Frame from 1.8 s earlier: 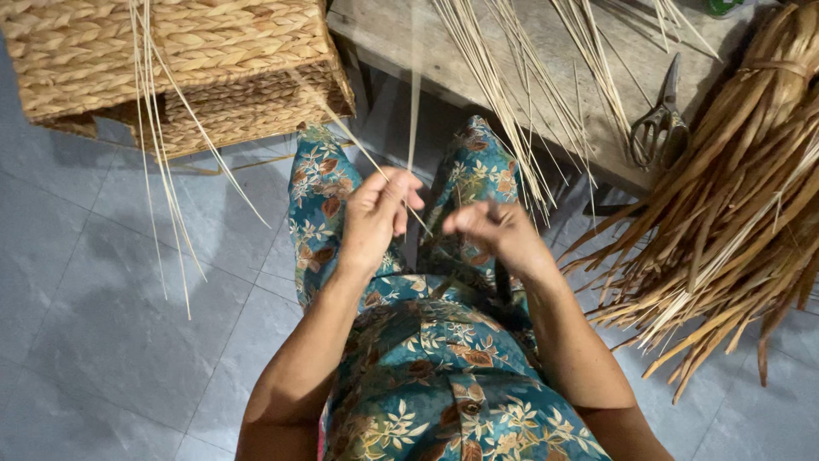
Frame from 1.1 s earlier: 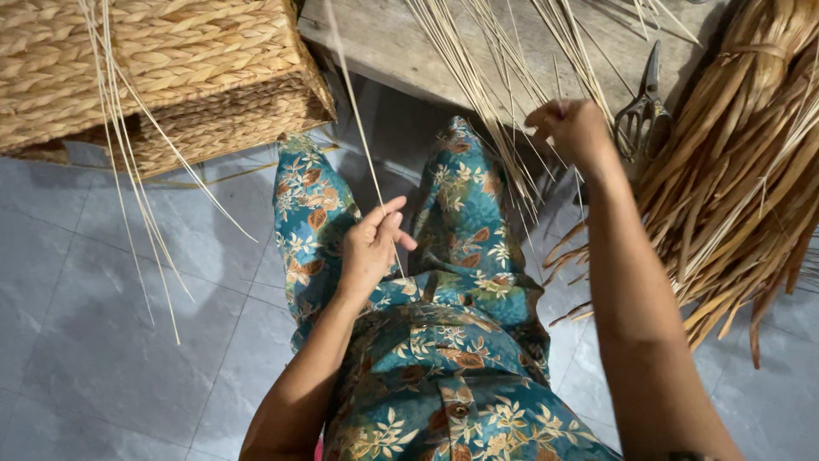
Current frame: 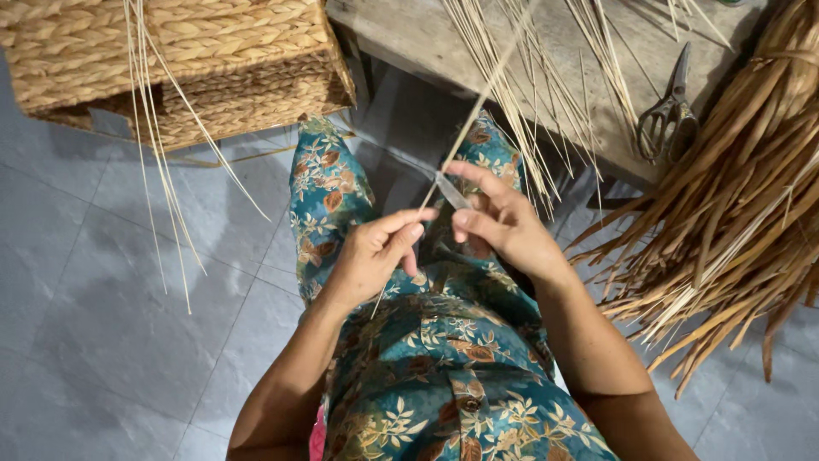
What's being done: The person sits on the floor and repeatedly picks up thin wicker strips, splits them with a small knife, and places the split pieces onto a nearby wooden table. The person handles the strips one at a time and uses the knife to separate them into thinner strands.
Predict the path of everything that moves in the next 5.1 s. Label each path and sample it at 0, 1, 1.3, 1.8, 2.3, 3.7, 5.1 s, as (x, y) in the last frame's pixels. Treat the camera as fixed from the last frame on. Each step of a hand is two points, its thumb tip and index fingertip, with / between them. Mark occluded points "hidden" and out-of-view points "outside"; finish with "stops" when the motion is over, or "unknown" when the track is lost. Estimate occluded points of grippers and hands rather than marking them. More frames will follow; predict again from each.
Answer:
small black-handled knife: (461, 205) (555, 218) (577, 237) (453, 226) (458, 222) (466, 209) (484, 217)
thin pale wicker strip: (454, 151) (438, 235) (394, 241) (468, 193) (472, 198) (443, 218) (466, 211)
left hand: (419, 229)/(434, 213) (378, 279)/(389, 271) (372, 266)/(384, 263) (411, 258)/(423, 256) (412, 263)/(422, 255) (411, 239)/(417, 229) (434, 237)/(437, 228)
right hand: (459, 217)/(452, 173) (548, 171)/(546, 161) (593, 159)/(598, 132) (449, 236)/(438, 213) (453, 234)/(445, 210) (463, 221)/(460, 200) (478, 227)/(473, 196)

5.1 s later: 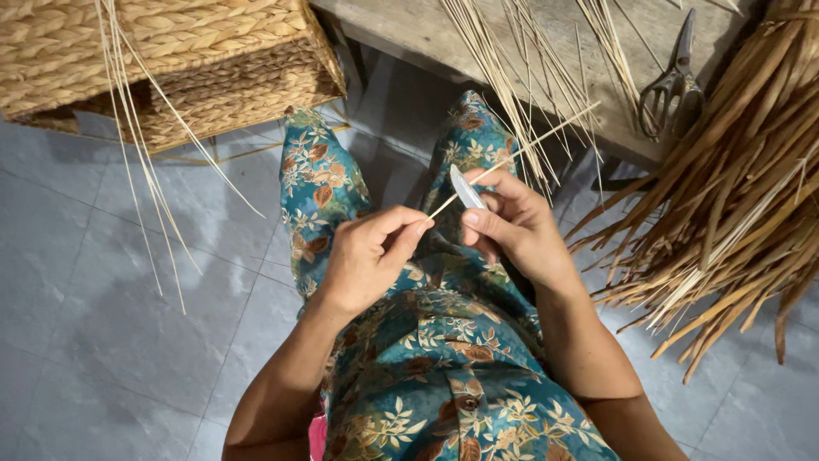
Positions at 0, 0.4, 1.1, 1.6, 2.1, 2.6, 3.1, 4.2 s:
small black-handled knife: (473, 202) (487, 200) (593, 225) (482, 228) (489, 237) (482, 195) (453, 201) (589, 235)
thin pale wicker strip: (454, 197) (436, 215) (427, 224) (351, 153) (444, 165) (466, 164) (480, 159) (398, 224)
left hand: (422, 226)/(425, 217) (415, 235)/(420, 227) (385, 245)/(396, 242) (331, 135)/(333, 130) (375, 189)/(379, 177) (375, 224)/(381, 202) (413, 216)/(417, 206) (365, 247)/(372, 237)
right hand: (468, 214)/(461, 182) (477, 203)/(471, 183) (609, 132)/(604, 120) (480, 232)/(461, 209) (476, 206)/(465, 158) (481, 202)/(467, 159) (444, 214)/(438, 184) (609, 145)/(608, 139)

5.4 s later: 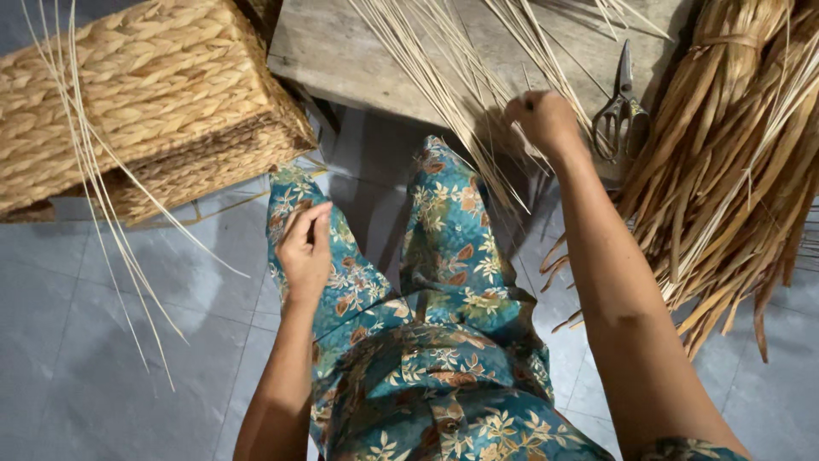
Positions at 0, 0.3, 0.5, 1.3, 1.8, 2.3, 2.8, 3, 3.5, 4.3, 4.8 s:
small black-handled knife: (556, 80) (557, 47) (550, 38) (531, 45) (484, 118) (415, 226) (429, 288) (414, 259) (586, 255) (594, 339) (492, 316)
thin pale wicker strip: hidden hidden hidden (509, 13) (493, 52) (360, 237) (340, 216) (359, 217) (301, 215) (437, 264) (414, 278)
left hand: (323, 215)/(325, 205) (312, 211)/(314, 203) (311, 213)/(312, 203) (307, 212)/(309, 202) (307, 211)/(304, 199) (360, 251)/(380, 243) (354, 253)/(369, 243) (365, 264)/(381, 257) (322, 266)/(331, 251) (446, 320)/(463, 325) (415, 312)/(414, 289)
right hand: (511, 108)/(513, 112) (547, 66)/(559, 68) (542, 59)/(556, 58) (523, 59)/(534, 53) (504, 88)/(495, 88) (383, 195)/(367, 185) (391, 273)/(385, 223) (383, 265)/(368, 248) (561, 225)/(555, 229) (589, 309)/(569, 294) (495, 281)/(464, 257)

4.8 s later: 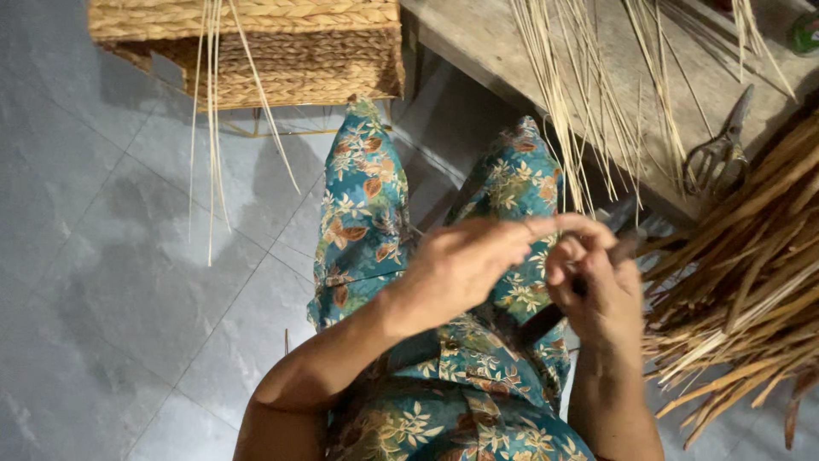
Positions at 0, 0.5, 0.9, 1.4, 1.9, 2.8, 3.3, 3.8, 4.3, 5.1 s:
small black-handled knife: (578, 289) (549, 262) (552, 269) (578, 279) (548, 280) (554, 297) (558, 300) (559, 298) stops
thin pale wicker strip: (525, 227) (519, 203) (529, 218) (548, 218) (524, 221) (515, 249) (518, 246) (519, 244) (521, 242) (525, 240)
left hand: (527, 253)/(549, 224) (498, 220)/(524, 184) (492, 228)/(532, 202) (525, 225)/(542, 204) (505, 222)/(520, 207) (511, 246)/(516, 236) (514, 246)/(518, 234) (514, 246)/(518, 232) (515, 242)/(520, 231) (520, 240)/(518, 232)
right hand: (598, 255)/(563, 230) (573, 244)/(549, 196) (557, 275)/(558, 203) (610, 270)/(564, 208) (565, 265)/(540, 213) (572, 284)/(530, 248) (571, 281)/(533, 248) (570, 282)/(535, 250) (571, 284)/(539, 247) (568, 278)/(543, 244)

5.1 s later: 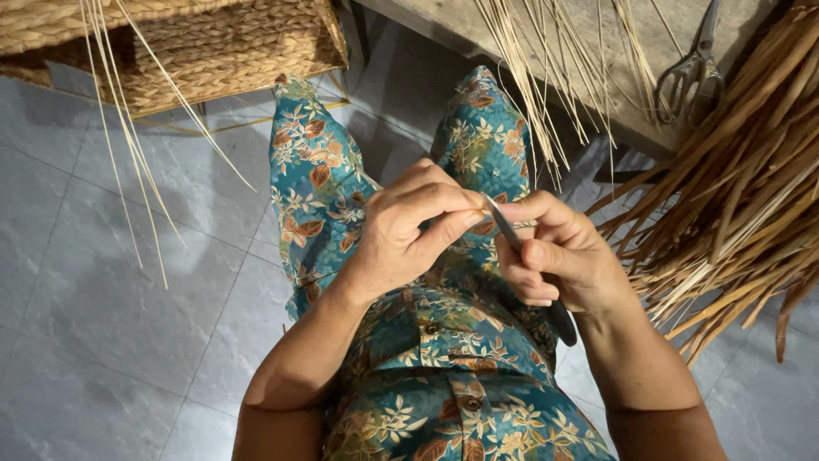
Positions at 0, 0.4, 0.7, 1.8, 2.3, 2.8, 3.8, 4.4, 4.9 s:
small black-handled knife: (529, 265) (530, 263) (530, 261) (501, 224) (481, 243) (474, 246) (430, 158) (452, 162) (454, 216)
thin pale wicker strip: (484, 213) (483, 216) (482, 210) (476, 202) (461, 204) (434, 177) (197, 241) (276, 147) (460, 62)
thin pale wicker strip: hidden hidden hidden hidden hidden hidden hidden (259, 179) outside
left hand: (479, 213)/(475, 205) (480, 219)/(478, 210) (479, 213)/(475, 207) (469, 209)/(466, 190) (443, 216)/(446, 203) (431, 222)/(415, 143) outside (226, 119)/(232, 100) (59, 177)/(86, 127)
right hand: (536, 247)/(506, 212) (540, 244)/(510, 218) (537, 237)/(509, 211) (507, 210)/(488, 194) (468, 213)/(450, 198) (424, 196)/(413, 183) (429, 169)/(432, 164) (429, 176)/(421, 145) (456, 141)/(451, 137)

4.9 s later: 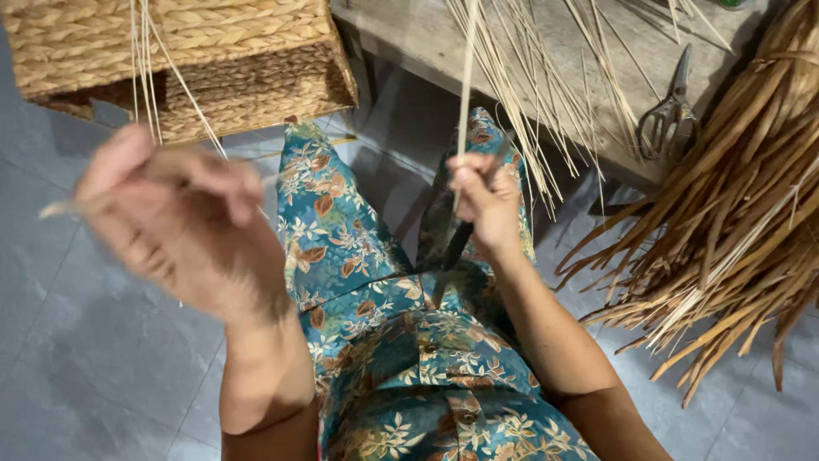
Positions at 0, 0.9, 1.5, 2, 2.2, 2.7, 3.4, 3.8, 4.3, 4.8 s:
small black-handled knife: (458, 241) (468, 216) (463, 249) (461, 250) stops
thin pale wicker strip: (466, 102) (380, 175) (429, 163) (424, 166) (426, 166) (426, 167) (427, 172) (424, 173) stops
thin pale wicker strip: (61, 209) (305, 119) (417, 251) (414, 255) (414, 255) (418, 261) (416, 259) (415, 262) (415, 271) (414, 270)
left hand: (140, 191)/(164, 151) (358, 90)/(353, 55) (422, 170)/(419, 153) (417, 174)/(413, 163) (416, 179)/(413, 165) (417, 182)/(418, 163) (420, 182)/(418, 165) stops
right hand: (461, 172)/(457, 168) (446, 199)/(435, 203) (462, 221)/(444, 159) (462, 220)/(447, 162) (460, 222)/(445, 164) (460, 226)/(445, 165) (462, 226)/(447, 168) (462, 222)/(447, 171) stops

